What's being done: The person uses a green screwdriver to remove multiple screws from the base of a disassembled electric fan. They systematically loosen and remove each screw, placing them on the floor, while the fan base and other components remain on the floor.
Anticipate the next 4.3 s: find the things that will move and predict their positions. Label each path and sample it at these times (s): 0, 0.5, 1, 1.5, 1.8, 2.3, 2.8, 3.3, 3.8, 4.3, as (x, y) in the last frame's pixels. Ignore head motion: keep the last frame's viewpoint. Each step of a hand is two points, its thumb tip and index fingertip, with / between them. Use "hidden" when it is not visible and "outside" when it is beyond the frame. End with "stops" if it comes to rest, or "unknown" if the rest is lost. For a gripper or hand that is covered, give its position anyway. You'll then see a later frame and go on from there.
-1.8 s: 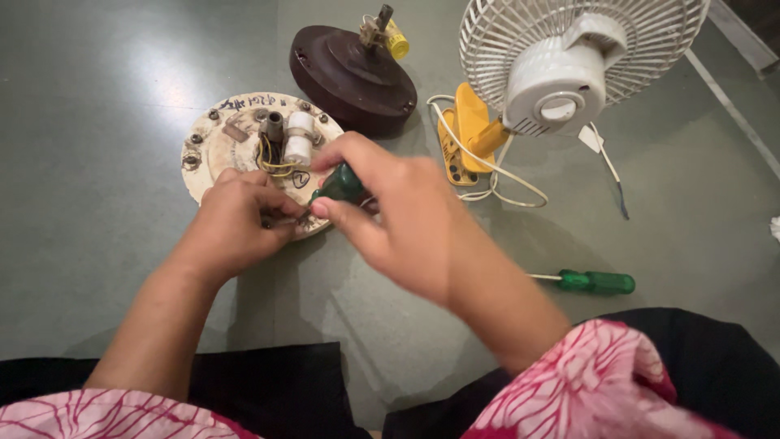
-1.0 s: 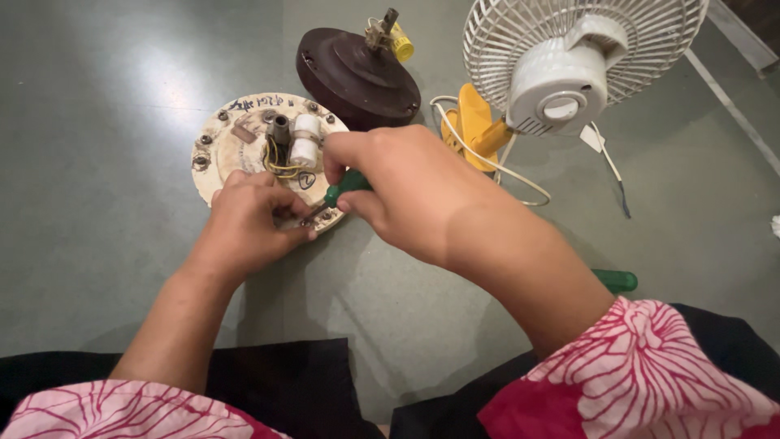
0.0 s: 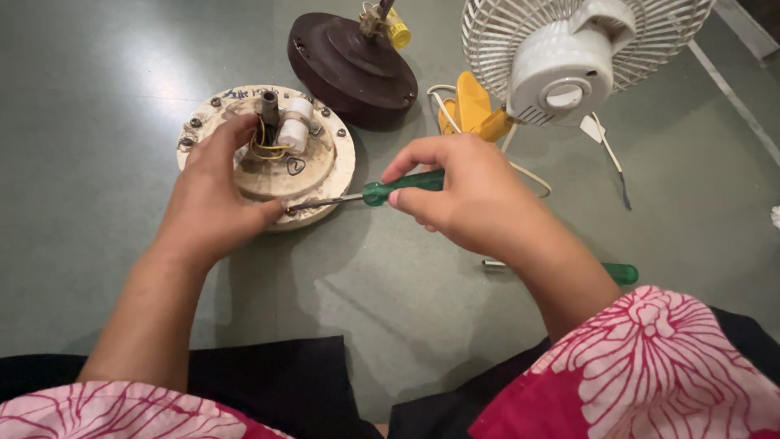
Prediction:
green-handled screwdriver: (372, 194) (377, 190) (369, 192) (365, 191) (367, 189) (364, 188) (358, 191) (358, 183) (317, 200) (330, 200)
left hand: (278, 204)/(247, 118) (296, 215)/(245, 118) (277, 209)/(247, 124) (282, 203)/(249, 132) (283, 207)/(250, 127) (283, 217)/(234, 99) (278, 213)/(239, 120) (277, 209)/(248, 126) stops
right hand: (400, 201)/(394, 188) (401, 184)/(398, 184) (388, 179)/(392, 182) (383, 180)/(388, 181) (385, 178)/(388, 178) (379, 190)/(378, 173) (376, 199)/(372, 182) (382, 191)/(373, 170) (356, 230)/(330, 212) (333, 275)/(324, 272)

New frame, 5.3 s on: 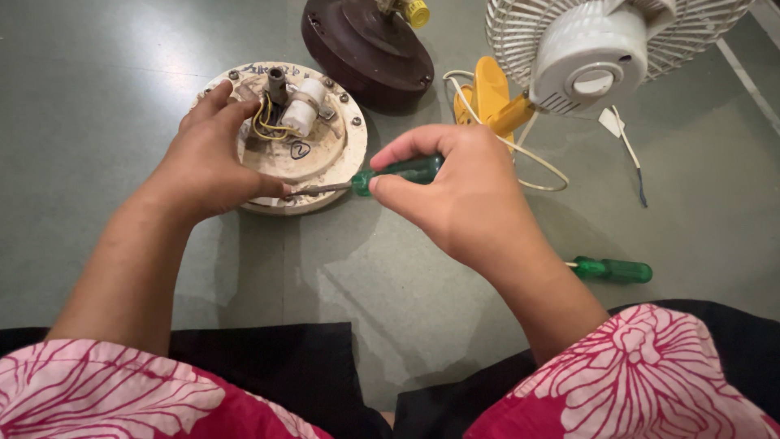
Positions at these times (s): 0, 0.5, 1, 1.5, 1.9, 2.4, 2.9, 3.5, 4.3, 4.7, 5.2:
green-handled screwdriver: (361, 183) (351, 186) (346, 192) (337, 190) (329, 195) (330, 178) (342, 173) (331, 193) (347, 178) (359, 186) (369, 193)
small metal screw: (288, 196) (288, 196) (288, 196) (288, 196) (288, 196) (288, 196) (293, 196) (302, 203) (315, 200) (325, 192) (320, 204)
left hand: (285, 196)/(252, 99) (284, 195)/(252, 98) (286, 194)/(257, 100) (286, 203)/(267, 107) (281, 198)/(267, 117) (300, 165)/(256, 109) (329, 148)/(285, 106) (337, 142)/(275, 34) (327, 141)/(258, 38) (332, 146)/(272, 78) (335, 148)/(280, 75)
right hand: (379, 185)/(384, 171) (368, 192)/(372, 175) (359, 201)/(365, 175) (338, 197)/(353, 178) (323, 199)/(336, 177) (334, 181)/(347, 174) (347, 170)/(361, 162) (331, 205)/(330, 178) (358, 191)/(357, 166) (382, 191)/(388, 184) (369, 196)/(377, 198)

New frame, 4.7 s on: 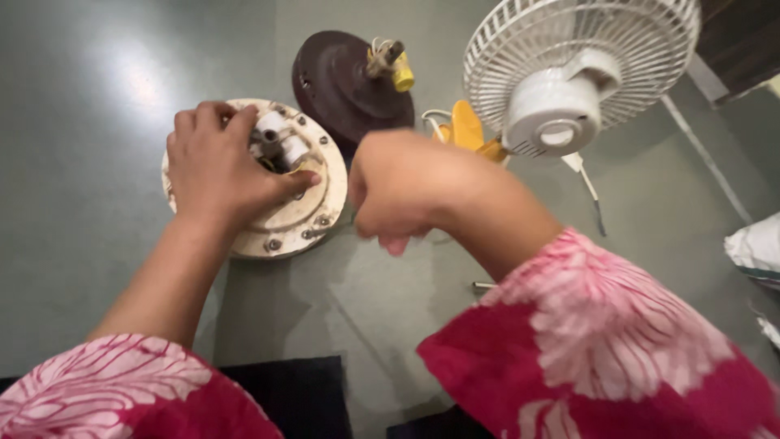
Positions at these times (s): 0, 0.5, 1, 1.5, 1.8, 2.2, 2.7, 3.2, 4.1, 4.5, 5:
green-handled screwdriver: (338, 225) (348, 230) (338, 239) (328, 249) (350, 243) (387, 255) (397, 231) (386, 226) (372, 225) (376, 214) (363, 225)
left hand: (312, 181)/(253, 116) (315, 183)/(262, 114) (319, 184)/(267, 118) (321, 185)/(265, 119) (318, 178)/(259, 116) (310, 186)/(230, 91) (298, 237)/(294, 226) (288, 229)/(287, 218) (283, 233)/(278, 221) (286, 238)/(286, 222) (285, 238)/(284, 218)
right hand: (360, 230)/(366, 223) (348, 233)/(355, 235) (357, 241)/(360, 237) (365, 287)/(368, 273) (391, 282)/(372, 247) (399, 279)/(373, 248) (405, 255)/(391, 223) (393, 246)/(383, 216) (379, 243)/(383, 221) (388, 228)/(390, 211) (387, 240)/(381, 218)

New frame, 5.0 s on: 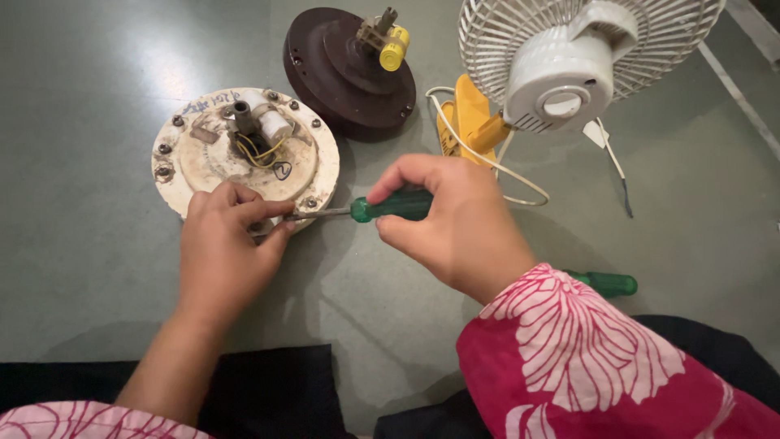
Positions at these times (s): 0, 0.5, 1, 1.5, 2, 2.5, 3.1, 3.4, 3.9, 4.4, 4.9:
green-handled screwdriver: (361, 210) (358, 211) (353, 208) (338, 200) (326, 168) (315, 154) (321, 155) (332, 151) (306, 174) (312, 152) (305, 169)
small metal screw: hidden hidden hidden hidden hidden (307, 210) (308, 207) (307, 209) (291, 220) (289, 217) (290, 214)
left hand: (289, 226)/(287, 206) (291, 225)/(280, 209) (291, 223)/(283, 211) (292, 224)/(291, 210) (306, 224)/(296, 209) (314, 225)/(303, 210) (318, 222)/(306, 210) (314, 229)/(303, 210) (302, 235)/(288, 214) (305, 236)/(293, 213) (305, 227)/(292, 212)
right hand: (386, 224)/(380, 201) (377, 220)/(379, 201) (365, 221)/(369, 201) (350, 212)/(343, 185) (325, 173)/(324, 137) (296, 161)/(320, 102) (307, 134)/(324, 74) (305, 152)/(319, 111) (305, 147)/(304, 99) (292, 144)/(306, 99) (288, 143)/(298, 93)

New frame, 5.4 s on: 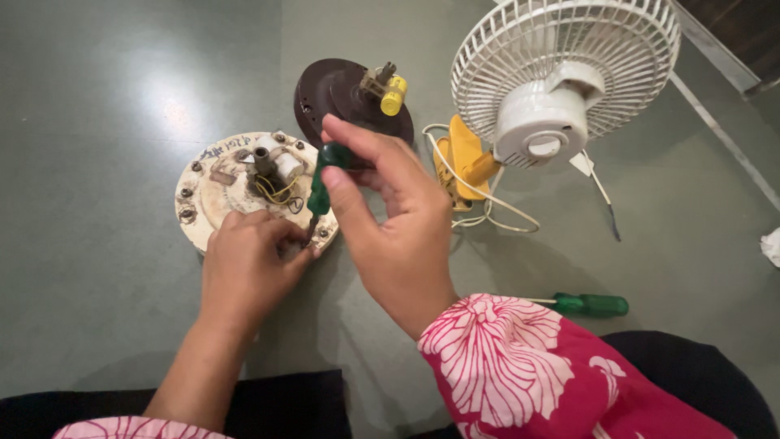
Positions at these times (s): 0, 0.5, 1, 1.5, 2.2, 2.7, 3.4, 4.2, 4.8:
right hand: (331, 179)/(334, 130) (340, 182)/(329, 147) (330, 188)/(326, 144) (336, 185)/(327, 139) (313, 194)/(318, 150) (309, 192)/(317, 146) (339, 188)/(345, 133) (319, 187)/(333, 138) (329, 184)/(335, 134)

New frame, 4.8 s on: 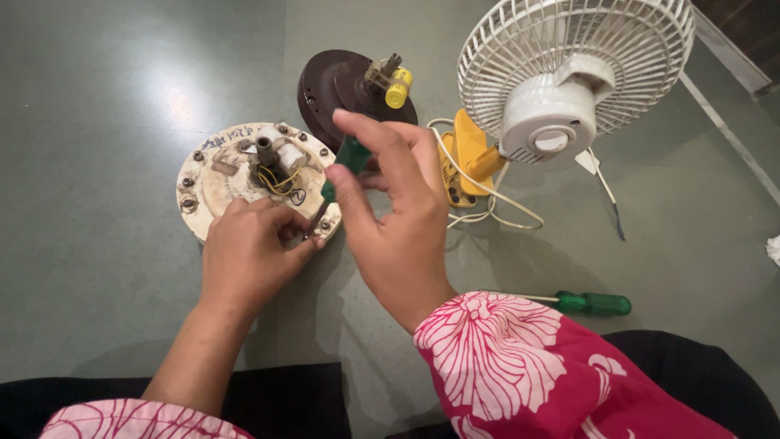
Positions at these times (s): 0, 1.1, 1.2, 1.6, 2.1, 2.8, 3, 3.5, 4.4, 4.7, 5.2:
green-handled screwdriver: (333, 185) (335, 188) (339, 187) (336, 182) (331, 185) (336, 178) (331, 179) (333, 184) (334, 180) (350, 165) (332, 169)
small metal screw: (306, 237) (306, 239) (306, 238) (308, 237) (306, 237) (308, 234) (306, 235) (305, 234) (304, 230) (300, 226) (252, 202)
left hand: (318, 243)/(302, 231) (320, 244)/(300, 233) (318, 245)/(299, 232) (315, 245)/(300, 229) (283, 234)/(279, 207) (298, 250)/(296, 215) (299, 250)/(297, 219) (309, 253)/(298, 224) (318, 243)/(296, 230) (310, 235)/(293, 225) (263, 207)/(245, 209)
right hand: (336, 170)/(344, 118) (334, 163)/(347, 120) (350, 169)/(359, 118) (342, 160)/(349, 116) (331, 162)/(338, 117) (348, 152)/(349, 110) (348, 162)/(343, 117) (345, 156)/(341, 119) (348, 151)/(355, 94) (379, 139)/(391, 108) (382, 145)/(401, 120)

